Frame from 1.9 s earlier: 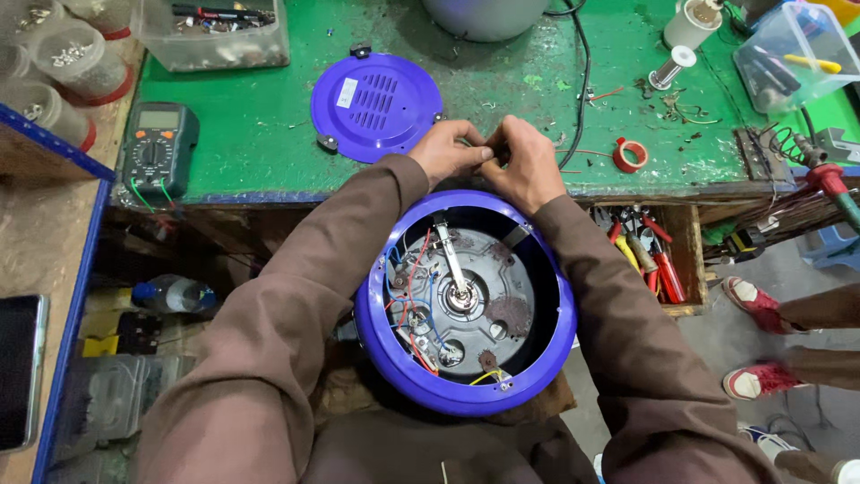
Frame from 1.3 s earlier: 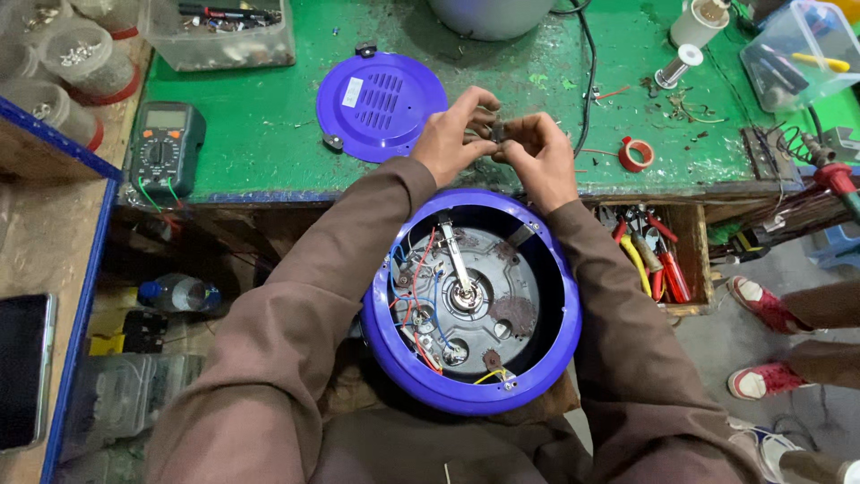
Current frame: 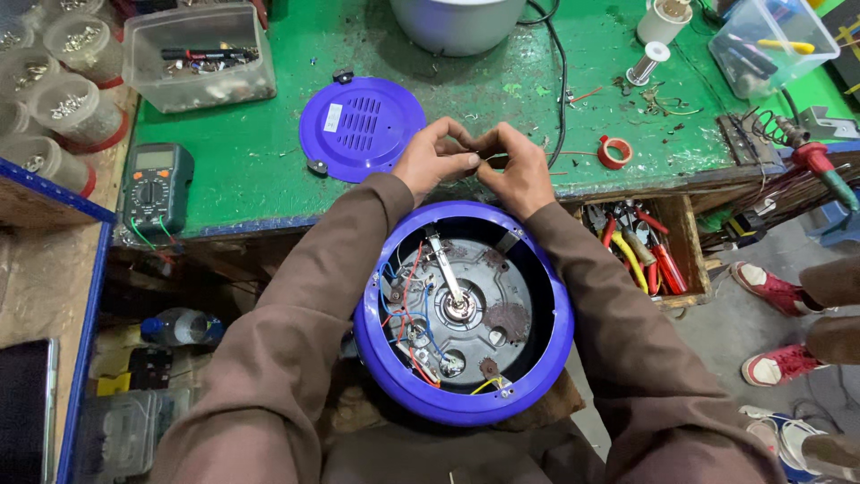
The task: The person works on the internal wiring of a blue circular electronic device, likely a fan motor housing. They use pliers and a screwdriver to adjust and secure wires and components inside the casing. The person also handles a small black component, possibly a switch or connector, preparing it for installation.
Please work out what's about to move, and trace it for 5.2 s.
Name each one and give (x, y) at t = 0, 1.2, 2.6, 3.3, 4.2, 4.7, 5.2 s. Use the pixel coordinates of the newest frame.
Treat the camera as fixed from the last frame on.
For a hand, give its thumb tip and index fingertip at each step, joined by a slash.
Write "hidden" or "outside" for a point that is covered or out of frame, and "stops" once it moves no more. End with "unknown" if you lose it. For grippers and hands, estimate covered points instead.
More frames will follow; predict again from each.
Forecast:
left hand: (481, 159)/(473, 140) (474, 161)/(477, 139) (473, 158)/(473, 148) (474, 162)/(474, 153) (463, 150)/(470, 151) (462, 166)/(470, 149) (459, 166)/(468, 153)
right hand: (476, 162)/(475, 146) (475, 167)/(481, 150) (460, 164)/(472, 149) (462, 169)/(467, 147) (460, 167)/(469, 141) (467, 170)/(464, 136) (462, 171)/(456, 137)

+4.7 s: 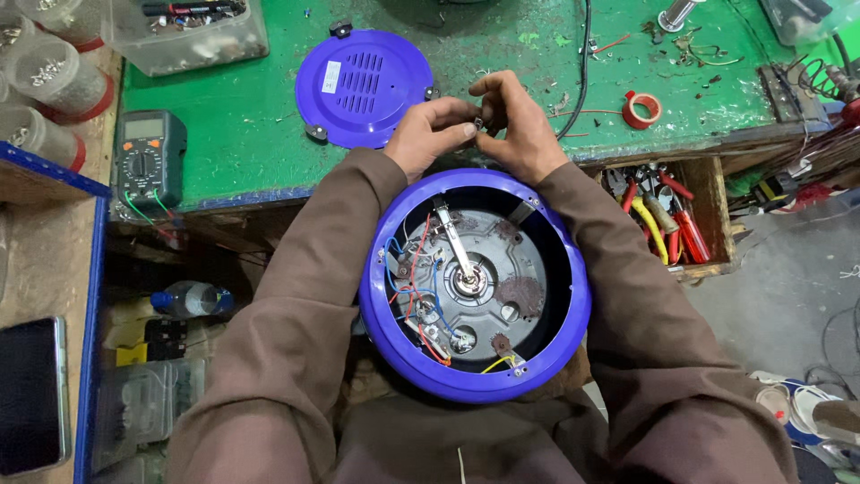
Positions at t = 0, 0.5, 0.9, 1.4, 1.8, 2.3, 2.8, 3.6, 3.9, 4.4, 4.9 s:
small black switch body: (480, 122) (477, 123) (477, 137) (478, 137) (478, 135) (463, 121) (463, 132) (451, 118) (449, 118) (458, 119) (456, 121)
left hand: (473, 129)/(481, 110) (470, 129)/(479, 115) (475, 136)/(477, 124) (479, 138)/(481, 126) (479, 139)/(482, 128) (458, 109)/(464, 114) (463, 120)/(464, 122) (447, 118)/(456, 110) (445, 115)/(452, 104) (454, 119)/(452, 104) (460, 131)/(463, 108)
right hand: (478, 133)/(475, 95) (473, 135)/(466, 96) (465, 147)/(454, 103) (466, 149)/(454, 105) (467, 150)/(455, 105) (465, 142)/(467, 99) (466, 142)/(464, 114) (479, 130)/(487, 106) (479, 131)/(481, 108) (470, 120)/(466, 114) (469, 125)/(469, 123)

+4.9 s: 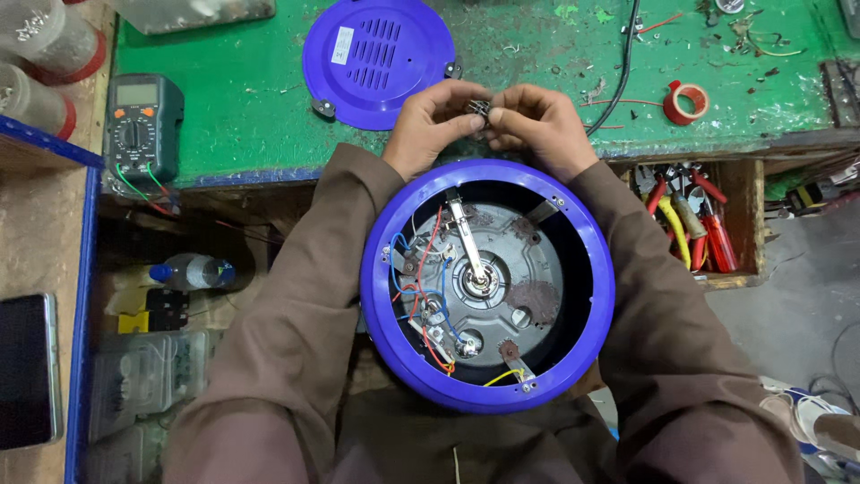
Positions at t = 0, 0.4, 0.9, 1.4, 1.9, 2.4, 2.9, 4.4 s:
small black switch body: (480, 109) (479, 110) (483, 114) (483, 114) (466, 101) (464, 104) stops
small black switch cover: hidden hidden hidden hidden (514, 108) (507, 117) (501, 126) (459, 118)
left hand: (483, 121)/(488, 95) (480, 122)/(476, 96) (484, 129)/(477, 102) (485, 128)/(477, 104) (467, 111)/(466, 91) (463, 111)/(462, 83) stops
right hand: (493, 113)/(493, 111) (493, 131)/(495, 100) (490, 128)/(497, 105) (491, 128)/(496, 107) (585, 83)/(584, 74) (509, 112)/(515, 100) (508, 133)/(513, 115) (470, 118)/(468, 106)

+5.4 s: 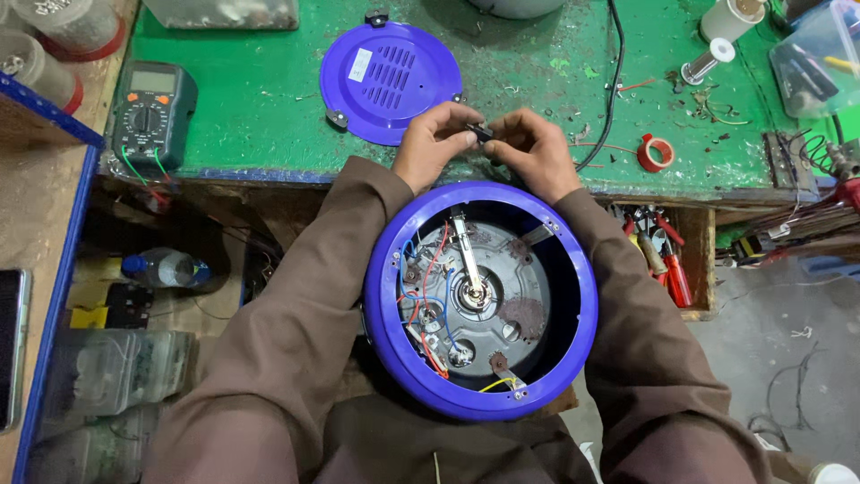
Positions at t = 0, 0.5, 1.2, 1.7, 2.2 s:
small black switch body: (480, 134) (483, 136) (490, 137) (491, 138) (536, 117)
small black switch cover: (485, 133) (490, 133) (501, 135) (501, 137) (544, 115)
right hand: (486, 147)/(491, 127) (487, 145)/(492, 134) (489, 151)/(498, 129) (490, 153)/(498, 133) (529, 128)/(540, 104)

